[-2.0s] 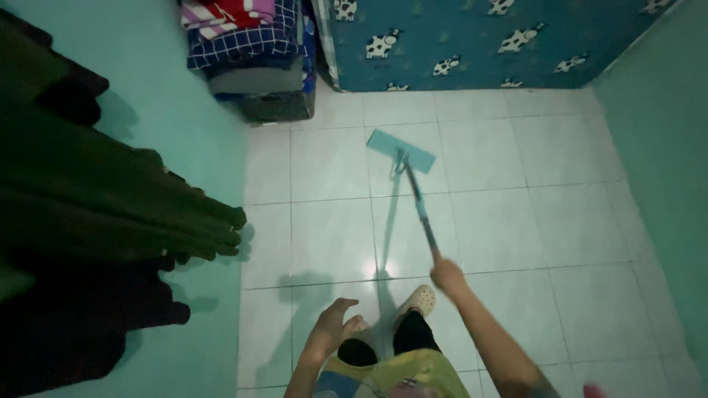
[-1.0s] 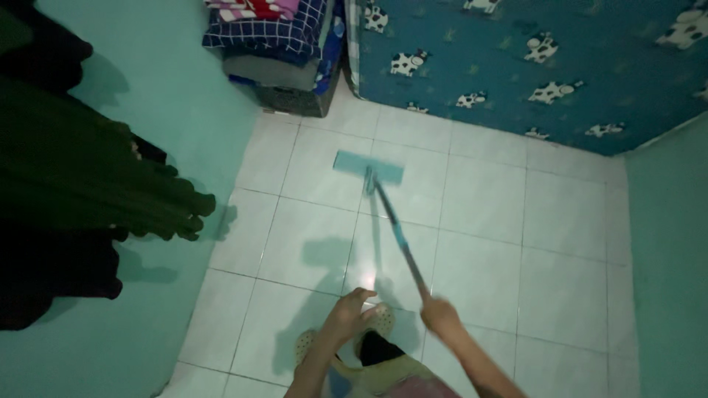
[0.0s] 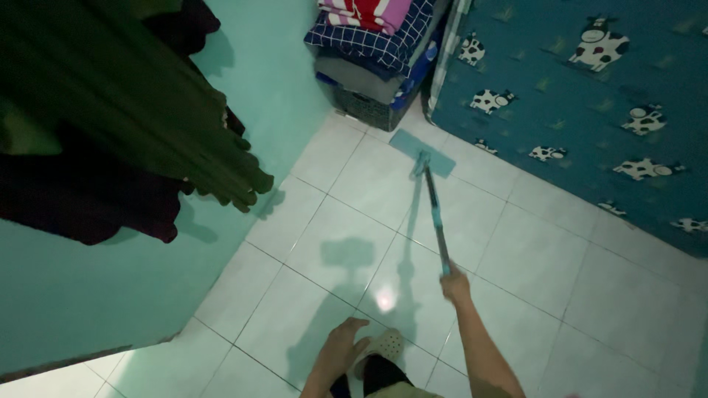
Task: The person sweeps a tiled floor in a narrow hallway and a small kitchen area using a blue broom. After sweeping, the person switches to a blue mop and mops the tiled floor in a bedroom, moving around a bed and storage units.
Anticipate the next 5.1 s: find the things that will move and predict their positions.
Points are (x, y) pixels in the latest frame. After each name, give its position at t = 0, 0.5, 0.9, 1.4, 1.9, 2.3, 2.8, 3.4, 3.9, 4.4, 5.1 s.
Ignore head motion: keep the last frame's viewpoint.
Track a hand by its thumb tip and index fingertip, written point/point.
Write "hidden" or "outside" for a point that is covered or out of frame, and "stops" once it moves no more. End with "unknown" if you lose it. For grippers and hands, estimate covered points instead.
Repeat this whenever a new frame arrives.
blue flat mop: (433, 196) (428, 183) (412, 204) (371, 208) (359, 230) (335, 262) (315, 182) (291, 261) (316, 229) (356, 299) (393, 296)
left hand: (368, 341)/(367, 324) (346, 335)/(344, 319) (339, 347)/(339, 330) (321, 340)/(320, 322) (303, 370)/(302, 352) (295, 381)/(296, 362) (273, 378)/(272, 361) (265, 397)/(266, 377) outside outside outside
right hand: (440, 273)/(446, 250) (426, 247)/(430, 237) (416, 282)/(425, 263) (382, 286)/(391, 263) (377, 322)/(385, 296) (359, 365)/(368, 343) (317, 239)/(324, 227) (308, 355)/(318, 338) (330, 283)/(331, 271) outside outside/(401, 392)

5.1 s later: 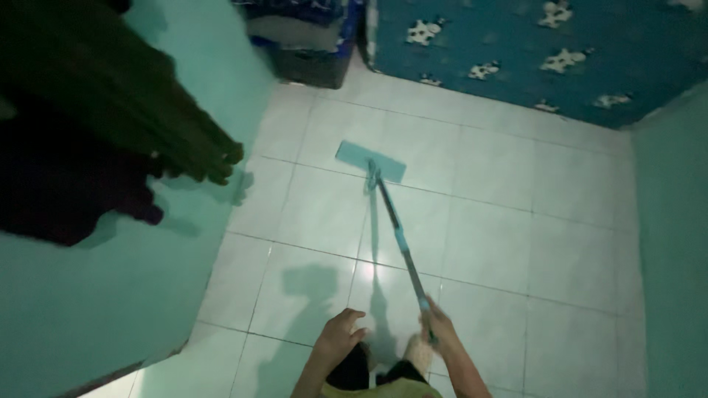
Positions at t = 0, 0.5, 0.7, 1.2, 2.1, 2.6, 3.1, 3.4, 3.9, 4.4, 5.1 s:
blue flat mop: (393, 213) (424, 158) (438, 152) (486, 226) (513, 224) (527, 130) (526, 178) (570, 136) (540, 257) (622, 240) (582, 300)
left hand: (365, 330)/(362, 316) (442, 308)/(436, 291) (448, 310)/(443, 293) (477, 305)/(471, 290) (492, 276)/(489, 264) (485, 203)/(485, 194) (498, 185)/(500, 180) (500, 183)/(504, 177) (508, 208)/(514, 203) (518, 233)/(524, 227) (509, 340)/(516, 328)
right hand: (422, 307)/(425, 292) (442, 220)/(445, 207) (455, 216)/(455, 205) (529, 335)/(526, 319) (542, 330)/(541, 322) (528, 196)/(529, 191) (506, 264)/(510, 262) (547, 189)/(551, 191) (494, 324)/(499, 326) (572, 285)/(580, 287) (528, 372)/(547, 367)

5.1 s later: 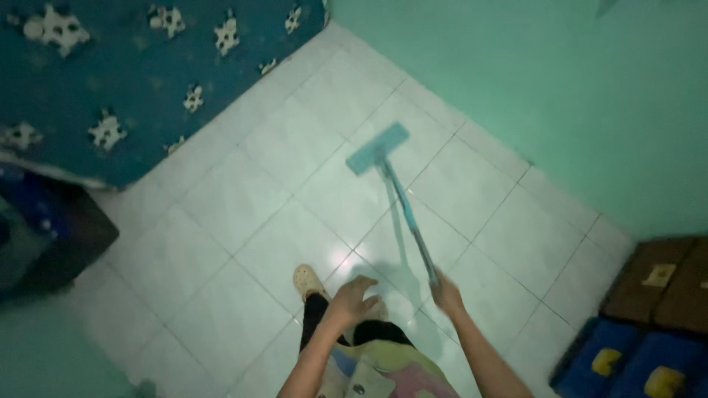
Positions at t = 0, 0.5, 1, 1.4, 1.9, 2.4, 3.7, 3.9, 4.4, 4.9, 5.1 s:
blue flat mop: (400, 192) (388, 227) (348, 259) (320, 289) (284, 287) (318, 327) outside outside outside outside outside
left hand: (377, 301)/(375, 283) (353, 333)/(350, 314) outside/(312, 386) outside outside outside outside outside outside outside outside
right hand: (426, 275)/(432, 256) (438, 325)/(440, 302) (392, 342)/(392, 319) (353, 377)/(355, 348) (319, 354)/(321, 329) outside/(374, 380) outside outside outside outside outside

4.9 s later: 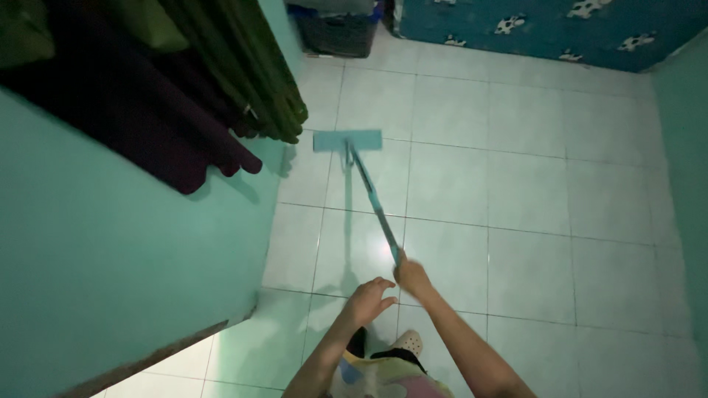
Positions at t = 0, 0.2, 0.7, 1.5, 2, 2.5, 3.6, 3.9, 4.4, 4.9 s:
blue flat mop: (368, 184) (357, 156) (359, 188) (348, 222) (347, 211) (438, 248) (385, 206) (383, 203) (414, 223) (393, 187)
left hand: (394, 301)/(392, 286) (378, 292)/(376, 278) (358, 292)/(356, 281) (396, 304)/(391, 291) (419, 312)/(409, 300) (451, 328)/(444, 314) (453, 320)/(444, 306) (446, 322)/(437, 309) (455, 320)/(447, 306) (434, 283)/(429, 271)
right hand: (395, 266)/(401, 243) (379, 224)/(386, 207) (442, 262)/(434, 240) (425, 284)/(416, 262) (422, 260)/(414, 245) (538, 327)/(528, 305) (440, 259)/(434, 242) (440, 257)/(434, 241) (479, 298)/(475, 282) (442, 252)/(444, 240)

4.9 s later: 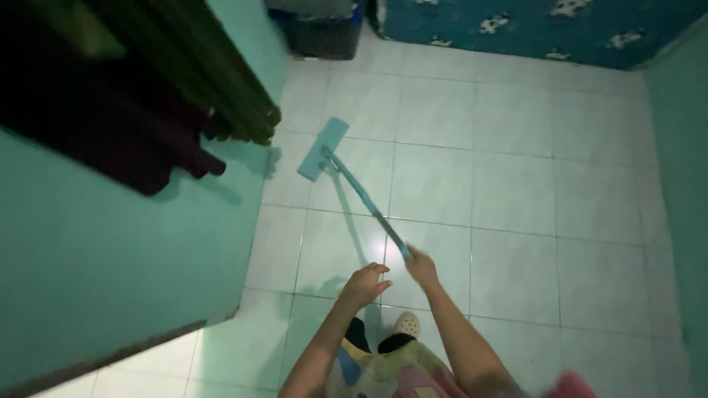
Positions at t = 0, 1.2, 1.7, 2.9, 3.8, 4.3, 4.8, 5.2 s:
blue flat mop: (356, 187) (402, 228) (398, 156) (462, 217) (490, 232) (512, 207) (507, 236) (550, 176)
left hand: (390, 282)/(387, 270) (380, 270)/(382, 261) (383, 254)/(384, 239) (433, 305)/(437, 291) (471, 320)/(487, 298) (510, 295)/(517, 287) (471, 299)/(477, 291) (494, 227)/(508, 213)
right hand: (404, 251)/(407, 240) (431, 337)/(436, 322) (417, 217)/(419, 208) (448, 313)/(453, 305) (489, 329)/(485, 319) (485, 279)/(484, 269) (467, 332)/(473, 324) (500, 222)/(512, 225)

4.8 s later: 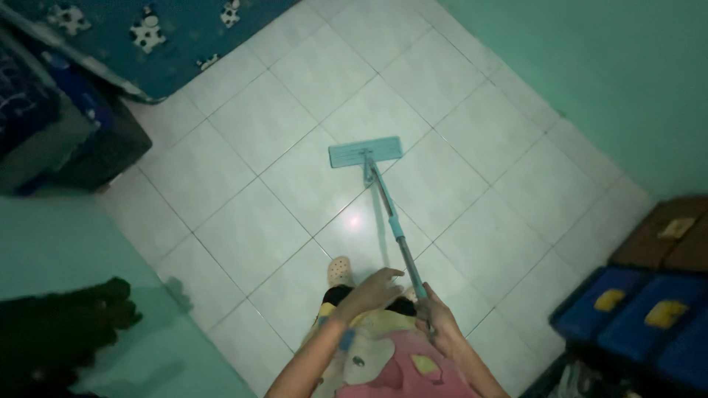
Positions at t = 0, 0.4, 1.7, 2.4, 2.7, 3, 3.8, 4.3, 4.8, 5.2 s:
blue flat mop: (386, 199) (371, 122) (419, 140) (447, 83) (469, 149) (479, 123) (498, 116) (525, 23) (533, 59) (540, 64)
left hand: (400, 288)/(401, 272) (360, 229)/(360, 205) (405, 208)/(410, 187) (438, 187)/(437, 169) (447, 202)/(448, 191) (466, 196)/(466, 186) (480, 168)/(481, 162) (482, 98)/(485, 94) (493, 97)/(498, 94) (489, 108)/(496, 103)
right hand: (424, 302)/(425, 286) (373, 191)/(384, 180) (414, 219)/(415, 214) (452, 135)/(450, 136) (477, 240)/(475, 235) (484, 189)/(479, 189) (494, 190)/(486, 192) (514, 83)/(510, 83) (511, 123)/(506, 122) (508, 126)/(503, 125)

